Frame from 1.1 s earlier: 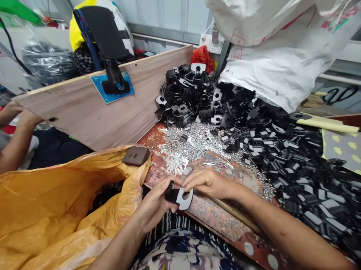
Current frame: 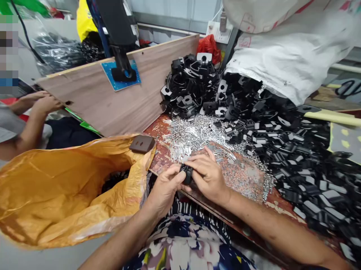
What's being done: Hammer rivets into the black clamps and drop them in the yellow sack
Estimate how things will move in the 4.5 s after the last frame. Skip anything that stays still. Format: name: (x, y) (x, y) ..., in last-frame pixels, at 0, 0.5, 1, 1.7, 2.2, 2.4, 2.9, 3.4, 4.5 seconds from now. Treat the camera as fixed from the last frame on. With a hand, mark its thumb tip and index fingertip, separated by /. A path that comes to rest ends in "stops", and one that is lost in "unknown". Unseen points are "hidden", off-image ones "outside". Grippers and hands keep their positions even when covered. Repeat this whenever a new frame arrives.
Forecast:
wooden-handled hammer: (221, 187) (221, 187) (221, 187) (221, 187) (221, 187) (221, 187) (221, 187) hidden (206, 180)
black clamp body with hole: (186, 173) (191, 176) (194, 180) (196, 182) (213, 188) (208, 188) (198, 179) (193, 178) (162, 183)
small black clamp lever: (187, 177) (188, 184) (188, 188) (192, 190) (191, 188) (191, 188) (190, 186) (188, 189) hidden
left hand: (187, 174)/(188, 178) (189, 182)/(189, 185) (191, 186)/(188, 189) (195, 189)/(189, 192) (216, 200)/(203, 204) (208, 194)/(195, 202) (192, 179)/(188, 185) (191, 176)/(190, 182) (164, 186)/(166, 180)
right hand: (192, 168)/(181, 166) (208, 176)/(197, 172) (248, 153)/(244, 154) (235, 179)/(233, 180) (219, 198)/(214, 198) (230, 167)/(223, 170) (229, 163)/(222, 164) (201, 184)/(192, 186) (203, 187)/(204, 183)

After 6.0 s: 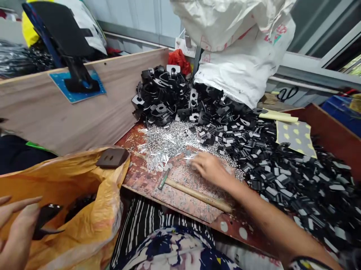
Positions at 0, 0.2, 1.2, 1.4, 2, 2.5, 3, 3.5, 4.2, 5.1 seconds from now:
black clamp body with hole: (194, 117) (194, 116) (175, 181) (171, 184) (188, 179) (183, 180) (187, 175) (181, 176) (175, 177) (158, 193)
small black clamp lever: hidden hidden hidden (206, 135) (190, 185) (183, 189) (190, 187) (177, 186) (170, 187) (147, 195)
right hand: (194, 160)/(189, 162) (201, 124)/(193, 121) (205, 135)/(199, 136) (211, 135)/(208, 138) (195, 176)/(184, 174) (202, 181)/(193, 175) (209, 179)/(210, 179) (203, 167)/(199, 171) (179, 182)/(178, 185) (172, 196)/(166, 191)

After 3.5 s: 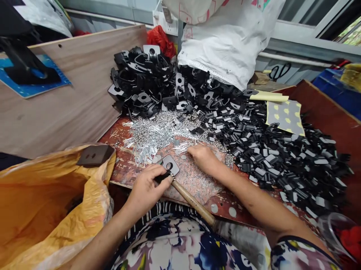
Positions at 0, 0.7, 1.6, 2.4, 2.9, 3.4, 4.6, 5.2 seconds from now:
wooden-handled hammer: (187, 196) (187, 196) (187, 196) (159, 191) (166, 182) (178, 171) stops
black clamp body with hole: (168, 167) (149, 170) (131, 189) (126, 194) (121, 188) hidden hidden hidden
black clamp body with hole: (182, 106) (182, 106) (182, 106) (182, 106) (182, 106) (183, 106) (175, 175) (183, 166)
small black clamp lever: (162, 177) (152, 179) (130, 190) hidden hidden hidden hidden hidden
small black clamp lever: hidden hidden hidden hidden hidden hidden (205, 123) (182, 175)
left hand: (172, 177)/(166, 186) (152, 165)/(156, 172) (136, 190)/(130, 183) (133, 183)/(133, 195) (120, 185)/(127, 187) (99, 191)/(103, 190) (168, 175)/(167, 183) (180, 169)/(179, 179)
right hand: (192, 156)/(189, 160) (161, 173)/(160, 177) (157, 187)/(151, 184) (178, 187)/(164, 177) (177, 185)/(170, 175) (190, 112)/(191, 106) (206, 129)/(200, 126) (186, 164)/(177, 161)

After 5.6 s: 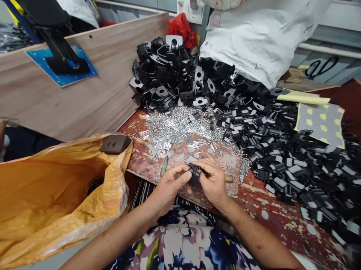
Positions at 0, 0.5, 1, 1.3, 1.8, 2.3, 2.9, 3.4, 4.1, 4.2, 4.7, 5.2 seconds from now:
black clamp body with hole: (193, 169) (188, 165) (184, 160) (182, 163) (185, 164) (183, 164) (181, 164) (184, 165) (198, 168) (199, 169) (203, 170) (191, 169)
small black clamp lever: (194, 177) (189, 175) (181, 169) (180, 172) (183, 172) (179, 172) (178, 172) (179, 172) (193, 175) (193, 176) (197, 177) hidden
left hand: (194, 174)/(194, 179) (191, 174)/(192, 177) (182, 169)/(182, 172) (181, 171)/(180, 175) (185, 171)/(183, 175) (181, 172)/(179, 175) (180, 172)/(177, 176) (181, 173)/(179, 175) (194, 174)/(190, 178) (196, 174)/(191, 179) (201, 171)/(196, 178) (191, 175)/(182, 184)
right hand: (197, 169)/(188, 165) (196, 169)/(186, 164) (203, 153)/(194, 148) (211, 142)/(211, 145) (224, 147)/(222, 147) (209, 135)/(206, 127) (220, 140)/(215, 139) (239, 142)/(231, 138) (223, 145)/(221, 144) (223, 145)/(222, 145) (215, 157)/(215, 156) (203, 174)/(196, 173)

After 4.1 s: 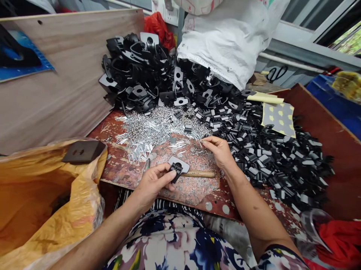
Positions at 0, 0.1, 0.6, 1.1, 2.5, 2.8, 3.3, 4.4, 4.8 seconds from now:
wooden-handled hammer: (188, 173) (188, 173) (188, 173) (188, 173) (188, 173) (188, 173) (188, 173) (152, 189) (158, 188)
black clamp body with hole: (178, 167) (179, 167) (182, 168) (171, 169) (152, 168) (153, 168) (146, 170) (128, 187) (124, 188)
small black clamp lever: (175, 175) (175, 176) (179, 176) hidden (144, 178) hidden hidden hidden hidden
left hand: (176, 174)/(172, 178) (178, 174)/(174, 179) (182, 170)/(178, 177) (173, 175)/(164, 186) (144, 166)/(146, 172) (148, 168)/(152, 173) (144, 175)/(140, 183) (124, 182)/(127, 194) (121, 182)/(125, 188)
right hand: (203, 143)/(202, 142) (203, 143)/(202, 143) (195, 154)/(195, 153) (184, 173)/(178, 172) (168, 172)/(157, 166) (160, 173)/(154, 176) (141, 186)/(145, 189) (173, 191)/(159, 177) (171, 189)/(162, 177)

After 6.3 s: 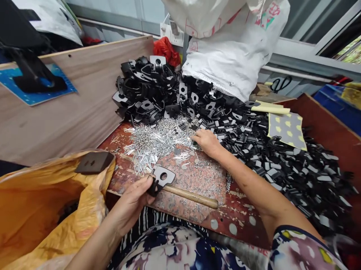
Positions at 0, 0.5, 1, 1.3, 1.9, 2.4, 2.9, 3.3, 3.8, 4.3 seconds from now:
black clamp body with hole: (161, 178) (183, 178) (184, 182) (188, 179) (194, 181) (181, 177) (168, 178) (163, 178) (144, 196) (133, 199)
small black clamp lever: hidden (183, 187) (181, 192) (184, 188) (179, 188) (174, 187) (162, 187) (162, 190) (143, 198) hidden
left hand: (154, 178)/(158, 181) (184, 185)/(187, 187) (182, 189)/(184, 194) (184, 189)/(183, 195) (196, 192)/(186, 201) (178, 183)/(171, 192) (163, 173)/(167, 181) (161, 177)/(164, 182) (152, 204)/(143, 191) (133, 194)/(138, 205)
right hand: (197, 138)/(193, 139) (190, 178)/(180, 177) (188, 187)/(178, 183) (200, 182)/(192, 180) (198, 196)/(195, 198) (197, 154)/(192, 154) (180, 180)/(178, 184) (170, 184)/(166, 189) (163, 192)/(156, 197) (188, 195)/(181, 185)

